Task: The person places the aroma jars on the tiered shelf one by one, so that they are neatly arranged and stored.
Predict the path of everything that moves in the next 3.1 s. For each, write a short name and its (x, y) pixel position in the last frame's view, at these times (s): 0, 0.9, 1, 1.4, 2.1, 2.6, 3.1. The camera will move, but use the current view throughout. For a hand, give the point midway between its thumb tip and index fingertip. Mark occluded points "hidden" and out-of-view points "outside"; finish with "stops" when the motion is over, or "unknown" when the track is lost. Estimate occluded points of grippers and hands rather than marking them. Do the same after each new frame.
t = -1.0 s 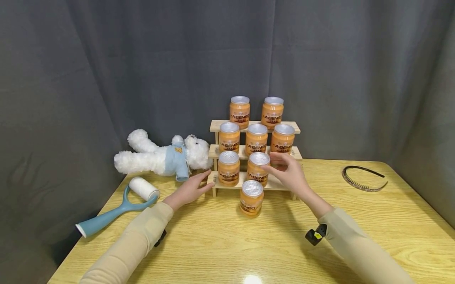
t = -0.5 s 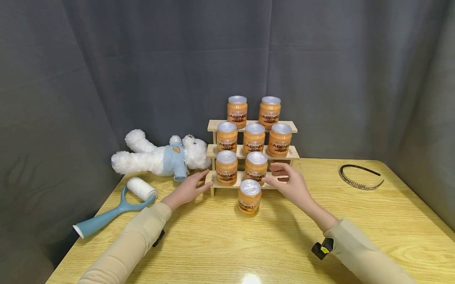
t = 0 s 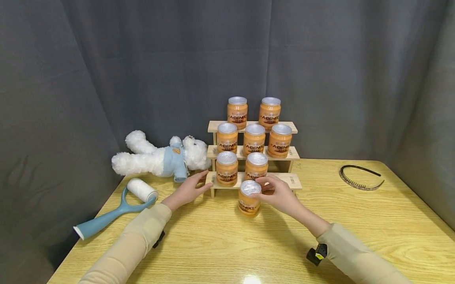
orange aroma jar with foil top: (250, 198) (250, 204) (250, 204) (250, 204) (269, 199) (282, 187) (285, 178)
right hand: (253, 185) (251, 190) (250, 191) (247, 194) (265, 188) (279, 174) (284, 164)

